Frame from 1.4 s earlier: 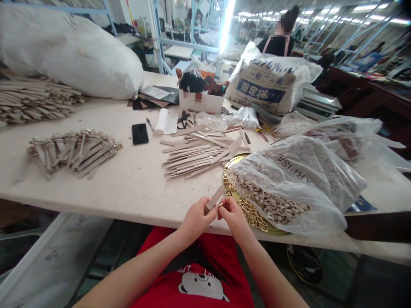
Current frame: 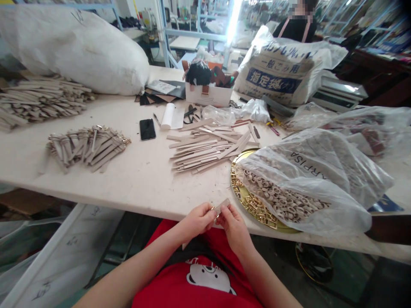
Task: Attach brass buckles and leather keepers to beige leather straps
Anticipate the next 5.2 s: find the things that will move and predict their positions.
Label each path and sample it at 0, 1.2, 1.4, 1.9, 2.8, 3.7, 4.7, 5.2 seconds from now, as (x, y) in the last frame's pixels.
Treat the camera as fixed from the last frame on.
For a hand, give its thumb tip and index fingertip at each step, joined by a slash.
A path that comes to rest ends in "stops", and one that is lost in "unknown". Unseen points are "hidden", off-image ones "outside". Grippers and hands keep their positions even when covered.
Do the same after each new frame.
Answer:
beige leather strap: (209, 220) (213, 209) (210, 202) (206, 199) (214, 206) (208, 206) (210, 216) (206, 220)
small beige leather keeper loop: hidden hidden (239, 180) (233, 179) (225, 199) (211, 204) (213, 214) hidden
left hand: (218, 212)/(215, 218) (218, 207)/(215, 214) (216, 198)/(216, 205) (214, 192)/(214, 197) (216, 206)/(215, 214) (212, 209)/(215, 202) (215, 221)/(212, 218) (210, 222)/(212, 216)
right hand: (222, 207)/(218, 209) (251, 175)/(250, 176) (241, 180)/(239, 182) (237, 185)/(235, 184) (224, 200)/(226, 197) (223, 201)/(223, 209) (222, 206)/(225, 215) (217, 217)/(215, 219)

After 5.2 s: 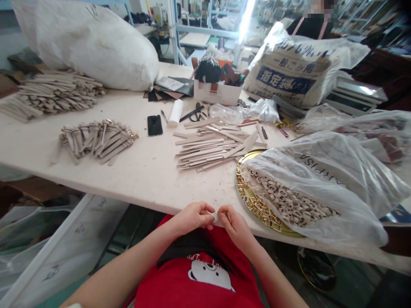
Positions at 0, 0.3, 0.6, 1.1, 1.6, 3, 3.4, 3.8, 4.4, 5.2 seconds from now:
beige leather strap: (211, 217) (213, 216) (212, 213) (203, 189) (198, 184) stops
beige leather strap: hidden hidden hidden hidden (210, 179) (226, 202) (218, 212) (222, 211) (212, 210) (207, 211)
small beige leather keeper loop: hidden hidden hidden hidden hidden (246, 192) (223, 212) hidden hidden hidden
left hand: (214, 219)/(216, 214) (218, 218)/(219, 215) (221, 215)/(216, 219) (207, 178)/(205, 175) (192, 185)/(190, 187) (223, 207)/(225, 212) (221, 213)/(217, 221) (224, 211)/(227, 202) (223, 205)/(221, 211) (224, 196)/(220, 202)
right hand: (221, 216)/(219, 217) (224, 213)/(220, 214) (223, 210)/(218, 206) (220, 192)/(218, 185) (235, 188)/(231, 181) (249, 192)/(247, 193) (226, 211)/(225, 207) (224, 211)/(225, 203) (243, 191)/(245, 195) (225, 202)/(223, 206)

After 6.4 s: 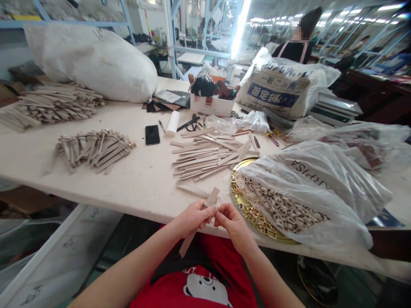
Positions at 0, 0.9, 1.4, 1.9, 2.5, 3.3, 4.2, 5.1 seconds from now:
beige leather strap: (200, 221) (199, 220) (208, 217) (211, 215) (206, 219) (209, 218) (213, 217) (212, 215)
brass buckle: (215, 211) (213, 212) (215, 211) (215, 211) (211, 213) (207, 216) hidden hidden
left hand: (218, 210)/(214, 214) (216, 214)/(213, 214) (215, 216)/(215, 221) (217, 213)/(214, 221) (213, 215)/(207, 223) (215, 220)/(202, 223) (221, 215)/(216, 220) (219, 214)/(217, 222)
right hand: (216, 213)/(219, 214) (215, 214)/(214, 211) (219, 211)/(218, 209) (219, 210)/(218, 214) (216, 217)/(215, 215) (214, 219)/(215, 221) (265, 198)/(268, 201) (224, 208)/(225, 207)

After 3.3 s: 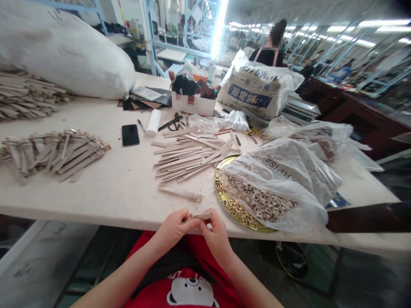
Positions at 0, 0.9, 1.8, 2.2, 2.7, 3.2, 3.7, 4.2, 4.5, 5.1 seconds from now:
beige leather strap: (194, 219) (198, 218) (196, 216) (194, 216) (194, 217) (195, 223) (195, 228) (186, 238) (183, 240) (185, 237)
brass buckle: (191, 217) hidden hidden (203, 213) (200, 219) (202, 222) (203, 227) (203, 221) stops
small beige leather keeper loop: hidden hidden (207, 210) (198, 215) hidden hidden hidden hidden hidden hidden
left hand: (200, 220)/(187, 225) (205, 215)/(201, 221) (203, 214)/(202, 222) (195, 224)/(200, 210) (195, 219)/(195, 214) (199, 222)/(196, 224) (200, 227)/(198, 230) (199, 231)/(197, 234) (195, 228)/(193, 231) (193, 229)/(194, 231)
right hand: (199, 220)/(200, 221) (246, 193)/(249, 196) (208, 208)/(210, 206) (205, 211)/(204, 213) (204, 214)/(203, 217) (204, 221)/(202, 224) (204, 230)/(204, 232) (201, 224)/(211, 228) (205, 221)/(205, 225) (203, 221)/(205, 225)

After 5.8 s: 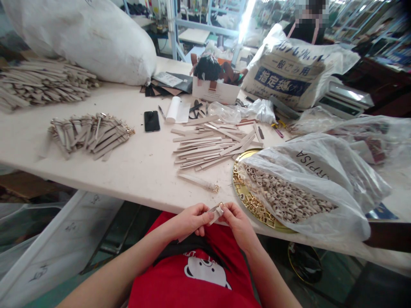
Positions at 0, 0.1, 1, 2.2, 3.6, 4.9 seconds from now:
beige leather strap: (202, 222) (200, 224) (207, 213) (211, 219) (209, 217) (205, 233)
left hand: (214, 214)/(210, 220) (212, 206)/(211, 221) (216, 210)/(212, 217) (213, 211)/(212, 226) (215, 220)/(210, 227) (207, 232)/(207, 234)
right hand: (223, 208)/(223, 213) (224, 207)/(222, 213) (217, 210)/(212, 207) (219, 214)/(216, 210) (214, 218)/(216, 213) (213, 230)/(207, 233)

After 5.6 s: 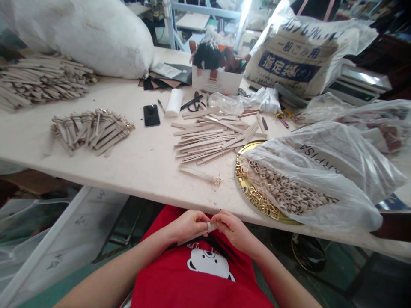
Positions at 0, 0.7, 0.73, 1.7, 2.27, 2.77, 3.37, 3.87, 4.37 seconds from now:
beige leather strap: (204, 229) (207, 220) (207, 220) (208, 200) (198, 189) (197, 189) (201, 186) stops
brass buckle: hidden hidden hidden (215, 198) (220, 185) (218, 185) (222, 183) stops
beige leather strap: hidden hidden hidden hidden hidden hidden (205, 185) (213, 209) (217, 200)
small beige leather keeper loop: (209, 228) hidden hidden (211, 199) (213, 187) (213, 186) (217, 183) stops
small beige leather keeper loop: hidden hidden hidden hidden hidden hidden hidden (271, 174) (245, 181)
left hand: (210, 227)/(210, 230) (210, 223)/(205, 227) (210, 223)/(205, 227) (209, 202)/(206, 206) (201, 145)/(200, 146) (199, 142)/(199, 141) (209, 182)/(209, 182) (220, 209)/(229, 202) (223, 199)/(229, 200)
right hand: (217, 223)/(212, 227) (219, 217)/(215, 216) (218, 217)/(215, 217) (216, 199)/(209, 191) (224, 187)/(221, 181) (223, 187)/(219, 182) (245, 183)/(240, 177) (270, 174)/(270, 173) (248, 181)/(244, 185)

